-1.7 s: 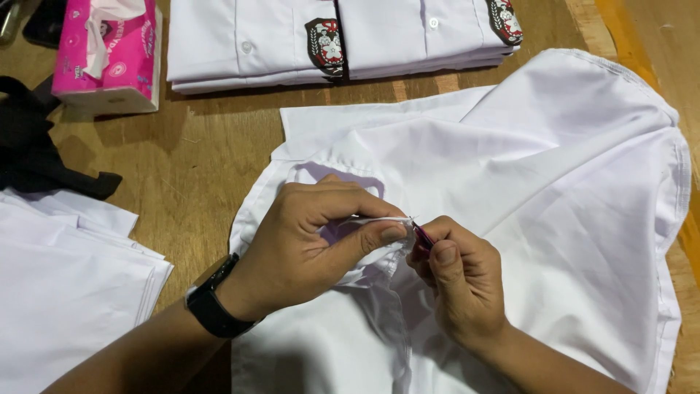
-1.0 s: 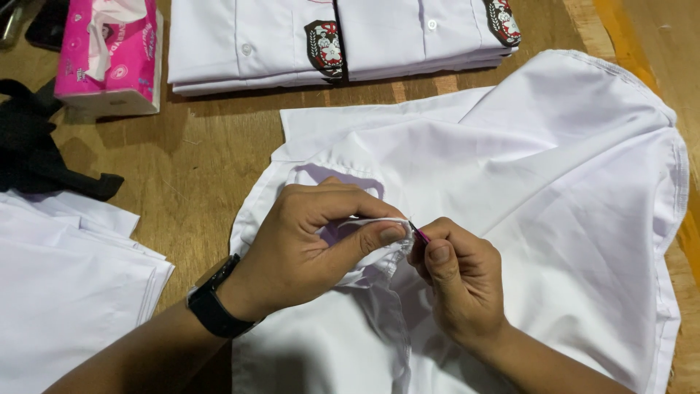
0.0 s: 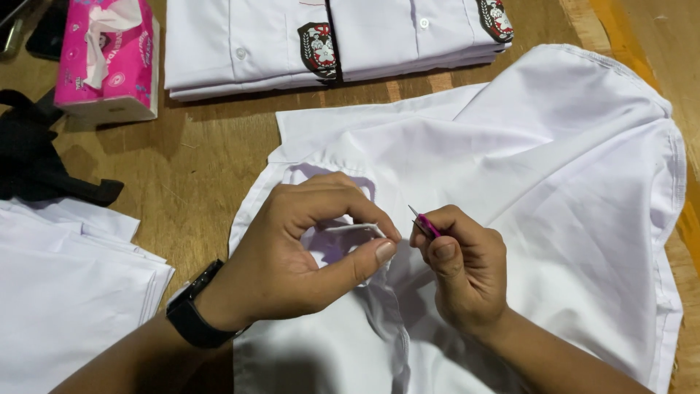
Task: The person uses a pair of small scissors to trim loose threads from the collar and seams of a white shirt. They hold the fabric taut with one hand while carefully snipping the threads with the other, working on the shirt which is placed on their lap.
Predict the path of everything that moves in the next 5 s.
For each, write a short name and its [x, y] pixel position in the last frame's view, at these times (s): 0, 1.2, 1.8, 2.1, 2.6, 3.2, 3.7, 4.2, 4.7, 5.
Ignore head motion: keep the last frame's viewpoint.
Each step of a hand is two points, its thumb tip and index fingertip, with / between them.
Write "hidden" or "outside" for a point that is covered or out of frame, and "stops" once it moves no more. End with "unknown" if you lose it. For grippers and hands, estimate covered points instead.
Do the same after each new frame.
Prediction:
pink and black thread snips: [429, 228] [441, 239] [438, 246] [432, 251] [446, 237] [459, 233] [456, 248] [454, 270] [449, 257] [441, 293]
left hand: [381, 255]/[388, 246] [348, 226]/[341, 240] [387, 252]/[368, 219] [378, 262]/[371, 253] [359, 254]/[381, 251] [366, 253]/[389, 242] [375, 250]/[390, 237] [381, 234]/[366, 253] [376, 233]/[366, 265] [377, 249]/[362, 265]
right hand: [441, 242]/[412, 241] [407, 252]/[400, 242] [406, 260]/[406, 232] [401, 262]/[394, 228] [410, 244]/[402, 239] [412, 244]/[417, 238] [401, 255]/[401, 247] [398, 271]/[408, 250] [411, 273]/[421, 242] [385, 287]/[392, 265]

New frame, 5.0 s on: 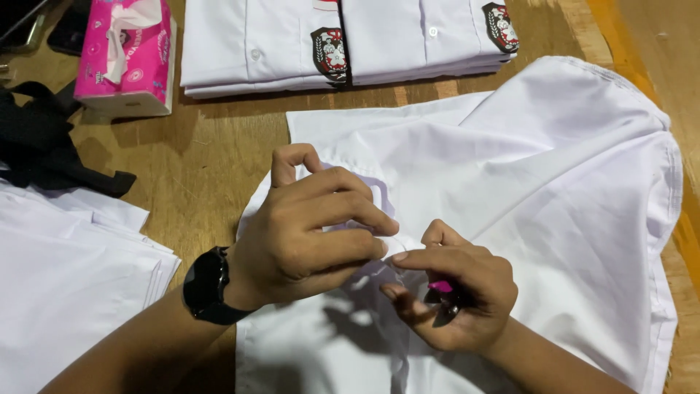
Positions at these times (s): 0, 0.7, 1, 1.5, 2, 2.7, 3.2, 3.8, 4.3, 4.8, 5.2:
white shirt, inside out: [462, 211] [460, 208] [462, 205] [458, 200] [449, 203] [452, 205] [453, 206] [453, 205] [457, 198] [465, 208] [465, 209]
pink and black thread snips: [444, 295] [456, 269] [469, 272] [470, 238] [447, 245] [437, 247] [435, 248] [440, 248] [458, 234] [437, 229] [438, 230]
left hand: [382, 249]/[367, 264] [376, 257]/[369, 265] [394, 275]/[408, 247] [392, 252]/[402, 238] [380, 243]/[390, 234] [381, 251]/[397, 238] [380, 249]/[395, 239] [381, 251]/[393, 243] [394, 253]/[403, 243] [385, 235]/[393, 230] [374, 229]/[379, 182]
right hand: [389, 287]/[397, 266] [408, 277]/[413, 257] [415, 260]/[423, 260] [474, 260]/[441, 226] [426, 254]/[433, 222] [416, 255]/[422, 225] [414, 252]/[422, 228] [418, 251]/[423, 229] [430, 245]/[439, 209] [393, 250]/[398, 240] [398, 247]/[397, 241]

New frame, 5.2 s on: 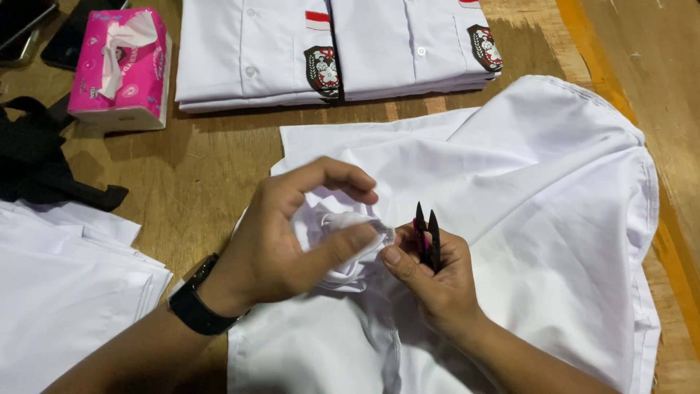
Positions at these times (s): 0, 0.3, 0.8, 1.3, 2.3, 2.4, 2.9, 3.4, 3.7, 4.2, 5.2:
white shirt, inside out: [453, 218] [451, 217] [435, 199] [434, 226] [436, 212] [441, 214] [446, 271] [542, 272] [536, 269] [533, 245] [600, 365]
pink and black thread snips: [428, 239] [427, 243] [458, 225] [507, 222] [460, 250] [457, 256] [479, 240] [474, 252] [466, 249] [460, 293] [493, 271]
left hand: [367, 238]/[371, 193] [362, 210]/[363, 235] [382, 233]/[375, 246] [332, 226]/[343, 193] [381, 265]/[393, 237] [380, 271]/[399, 249] [417, 267]/[415, 256] [390, 251]/[394, 272] [406, 302]/[412, 259] [370, 271]/[399, 265] [430, 261]/[447, 185]
right hand: [389, 256]/[388, 251] [387, 263]/[386, 255] [421, 233]/[414, 232] [463, 230]/[475, 224] [434, 274]/[434, 272] [427, 275]/[425, 273] [455, 243]/[455, 233] [447, 241]/[448, 247] [435, 235]/[442, 239] [448, 305]/[458, 292] [445, 302]/[482, 208]

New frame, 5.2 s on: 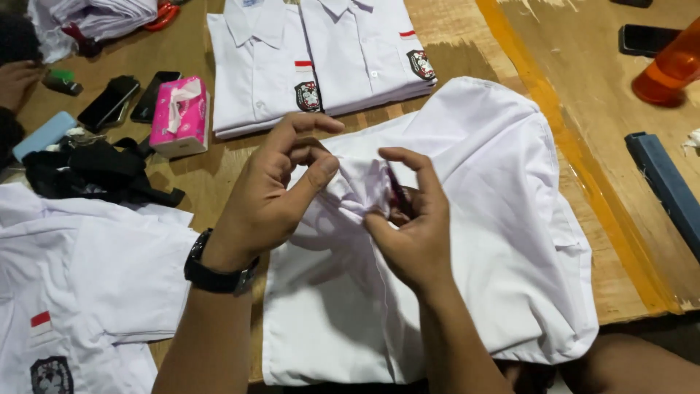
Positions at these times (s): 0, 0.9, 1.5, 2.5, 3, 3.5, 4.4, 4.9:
white shirt, inside out: [457, 235] [408, 243] [466, 232] [462, 210] [470, 213] [466, 212] [473, 210] [455, 210]
pink and black thread snips: [399, 195] [435, 173] [538, 225] [528, 232] [534, 260] [553, 224] [543, 203] [491, 232]
left hand: [334, 166]/[337, 126] [308, 142]/[312, 89] [435, 240]/[417, 230] [433, 224]/[438, 221] [449, 219]/[452, 228] [460, 255]/[467, 247] [453, 243]/[468, 232] [435, 219]/[435, 214]
right hand: [374, 221]/[384, 154] [408, 203]/[404, 197] [490, 235]/[493, 221] [472, 255]/[469, 240] [470, 279]/[464, 238] [489, 251]/[485, 230] [513, 228]/[485, 209] [444, 252]/[442, 235]

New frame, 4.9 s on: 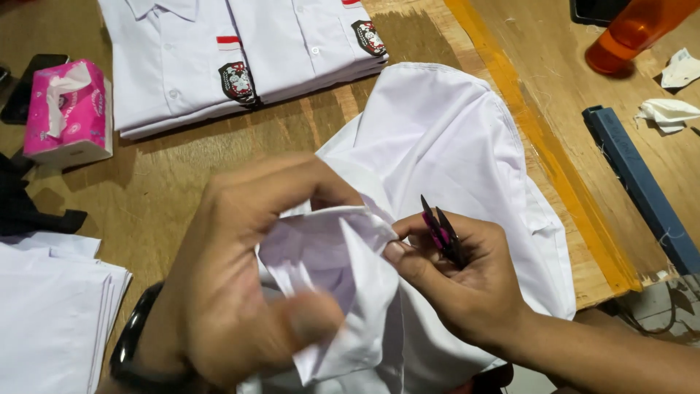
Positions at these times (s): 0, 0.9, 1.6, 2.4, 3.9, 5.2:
white shirt, inside out: [396, 224] [401, 233] [398, 239] [401, 239] [398, 231] [402, 237]
pink and black thread snips: [443, 234] [488, 198] [457, 217] [452, 231] [465, 207] [450, 283]
left hand: [326, 327]/[369, 239] [314, 196]/[340, 198] [336, 188]/[360, 189] [369, 259]/[378, 227] [382, 266]/[384, 254] [376, 303]/[388, 292]
right hand: [394, 261]/[390, 243] [429, 219]/[423, 208] [401, 269]/[401, 230] [414, 267]/[412, 250] [456, 228]/[422, 211] [462, 294]/[437, 305]

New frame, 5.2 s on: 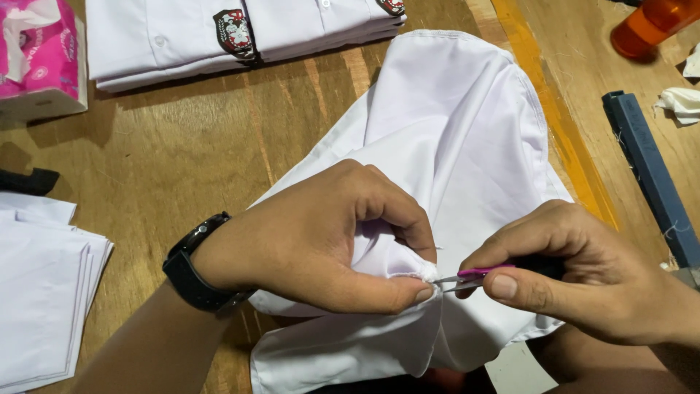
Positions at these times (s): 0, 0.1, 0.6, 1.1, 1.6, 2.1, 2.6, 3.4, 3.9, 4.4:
pink and black thread snips: [481, 275] [479, 274] [466, 277] [506, 230] [479, 257] [486, 252] [489, 241] [473, 252] [471, 249] [481, 228]
left hand: [413, 297]/[420, 284] [412, 297]/[420, 283] [412, 298]/[421, 288] [409, 291]/[417, 275] [403, 256]/[421, 228] [431, 240]/[428, 237] [415, 229]/[424, 221] [410, 241]/[414, 243] [410, 243]/[417, 241] [409, 237]/[414, 235]
right hand: [495, 289]/[463, 297] [490, 290]/[460, 298] [478, 285]/[459, 302] [511, 284]/[479, 262] [436, 296]/[443, 278] [443, 293]/[448, 272] [450, 279]/[454, 269] [469, 274]/[442, 252] [465, 271]/[439, 249] [470, 280]/[455, 252]

